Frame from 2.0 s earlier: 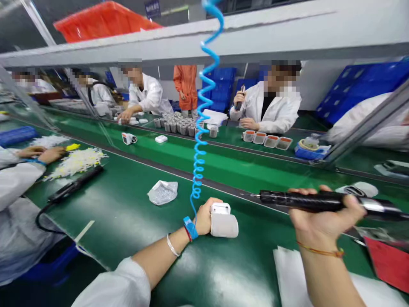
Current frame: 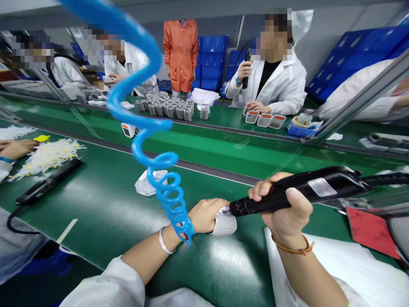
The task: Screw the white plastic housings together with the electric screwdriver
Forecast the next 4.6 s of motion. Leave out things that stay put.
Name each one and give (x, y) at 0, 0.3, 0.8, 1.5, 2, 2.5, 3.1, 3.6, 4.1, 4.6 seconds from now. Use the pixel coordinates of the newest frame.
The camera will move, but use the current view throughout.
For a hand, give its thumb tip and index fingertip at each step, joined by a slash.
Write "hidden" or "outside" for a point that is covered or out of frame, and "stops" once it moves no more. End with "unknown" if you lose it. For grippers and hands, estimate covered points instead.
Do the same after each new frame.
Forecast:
black electric screwdriver: (297, 191) (295, 191) (291, 181) (262, 187) stops
white plastic housing with grey cuff: (224, 222) (223, 223) (208, 208) (203, 164) (206, 138) stops
white plastic housing with grey cuff: (130, 130) (130, 130) (130, 130) (130, 130) (130, 130) (130, 130) (130, 130) (180, 139) (197, 146) (208, 202)
left hand: (227, 221)/(231, 208) (227, 221)/(230, 207) (215, 203)/(214, 186) (203, 160)/(206, 162) (208, 163)/(206, 158) (211, 165)/(209, 161) (200, 154)/(196, 144) (183, 145)/(175, 135) (191, 149)/(187, 143) (178, 196)/(190, 184)
right hand: (288, 188)/(276, 181) (287, 188)/(275, 181) (308, 172)/(291, 170) (273, 177)/(267, 181) stops

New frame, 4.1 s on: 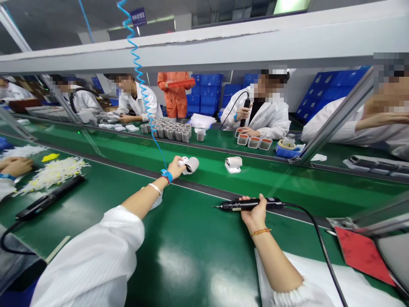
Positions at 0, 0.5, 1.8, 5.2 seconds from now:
black electric screwdriver: (251, 205) (251, 204) (273, 197) hidden
white plastic housing with grey cuff: (189, 165) (198, 219) (198, 219) (205, 238)
left hand: (185, 167)/(182, 162) (170, 212)/(182, 201) (180, 211)/(183, 214) (210, 233)/(214, 222)
right hand: (258, 194)/(255, 199) (259, 194)/(255, 198) (284, 191)/(273, 189) unknown

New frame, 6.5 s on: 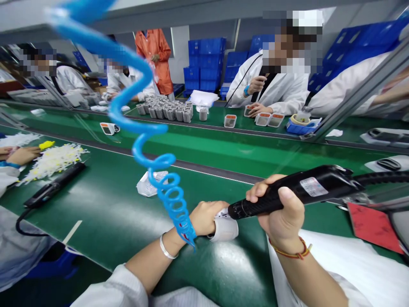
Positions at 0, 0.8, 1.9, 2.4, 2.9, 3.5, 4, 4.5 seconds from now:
black electric screwdriver: (293, 193) (273, 185) (266, 183) (265, 184) (266, 184) (267, 185) (262, 186) (260, 185)
white plastic housing with grey cuff: (224, 225) (204, 194) (226, 125) stops
left hand: (224, 218)/(231, 209) (206, 184)/(207, 187) (159, 179)/(158, 181) (155, 182)/(155, 184) (178, 187)/(181, 192) (215, 190)/(214, 192) (218, 193)/(215, 193) (221, 193)/(217, 193)
right hand: (280, 187)/(270, 182) (284, 176)/(279, 178) (274, 174)/(271, 177) (274, 174)/(270, 177) (274, 174)/(271, 177) (274, 176)/(270, 177) (268, 177)/(263, 178) unknown

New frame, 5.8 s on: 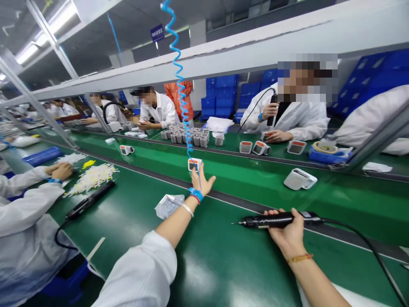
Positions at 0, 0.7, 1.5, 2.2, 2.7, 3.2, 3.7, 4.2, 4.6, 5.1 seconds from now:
black electric screwdriver: (281, 220) (282, 219) (318, 222) (315, 231) (339, 241) (334, 234) (330, 235) (328, 233) (330, 225) (287, 223)
white plastic housing with grey cuff: (195, 165) (215, 174) (244, 265) (249, 258) (249, 253) (252, 252) (252, 252) (250, 251) (242, 241) (221, 186)
left hand: (214, 178)/(202, 165) (212, 175)/(211, 175) (240, 248)/(241, 239) (251, 254)/(251, 240) (249, 256)/(255, 245) (251, 255)/(255, 245) (251, 255)/(256, 245) (250, 254)/(256, 244) (239, 240)/(239, 231) (221, 191)/(220, 187)
right hand: (290, 209)/(283, 211) (293, 208)/(287, 210) (344, 216)/(322, 213) (351, 220)/(317, 213) (360, 242)/(328, 217) (323, 228)/(305, 214) (320, 231)/(301, 220) (318, 226)/(299, 219) (342, 215)/(317, 208) (298, 211)/(290, 215)

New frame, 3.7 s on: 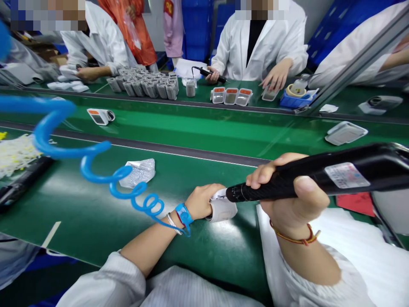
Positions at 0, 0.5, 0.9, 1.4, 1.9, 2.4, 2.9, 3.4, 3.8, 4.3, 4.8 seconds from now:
black electric screwdriver: (316, 177) (311, 174) (302, 163) (254, 167) (254, 166) (253, 164) (253, 165) (256, 165) (248, 168) stops
white plastic housing with grey cuff: (223, 206) (221, 207) (212, 201) (187, 141) (234, 116) stops
left hand: (223, 201)/(228, 192) (222, 200)/(227, 191) (212, 190)/(213, 183) (194, 149)/(193, 144) (188, 157)/(190, 153) (141, 174)/(140, 177) (140, 171)/(138, 173) (213, 182)/(210, 184) (213, 187)/(205, 185) stops
right hand: (306, 174)/(280, 164) (304, 169)/(277, 163) (318, 150)/(291, 147) (266, 155)/(258, 159) (265, 153)/(258, 157) (264, 153)/(258, 157) (264, 153)/(258, 157) (268, 154)/(261, 158) (258, 155)/(251, 159) (255, 156)/(249, 160) (254, 155)/(247, 159)

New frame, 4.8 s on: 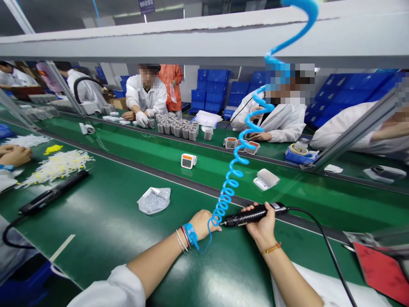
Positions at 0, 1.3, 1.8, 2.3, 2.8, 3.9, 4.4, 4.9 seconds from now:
black electric screwdriver: (255, 216) (260, 212) (273, 211) (309, 213) (303, 234) (290, 228) (289, 227) (287, 226)
white plastic housing with grey cuff: (189, 160) (205, 190) (219, 232) (221, 239) (226, 256) stops
left hand: (221, 230)/(212, 226) (199, 189)/(204, 186) (209, 232)/(213, 216) (223, 240)/(218, 221) (221, 254)/(232, 236) (222, 253)/(236, 239) stops
right hand: (264, 203)/(257, 205) (271, 201)/(264, 204) (287, 204)/(278, 206) (333, 207)/(309, 200) (319, 238)/(291, 217) (298, 230)/(277, 218) (295, 227)/(275, 215) (296, 226)/(273, 211)

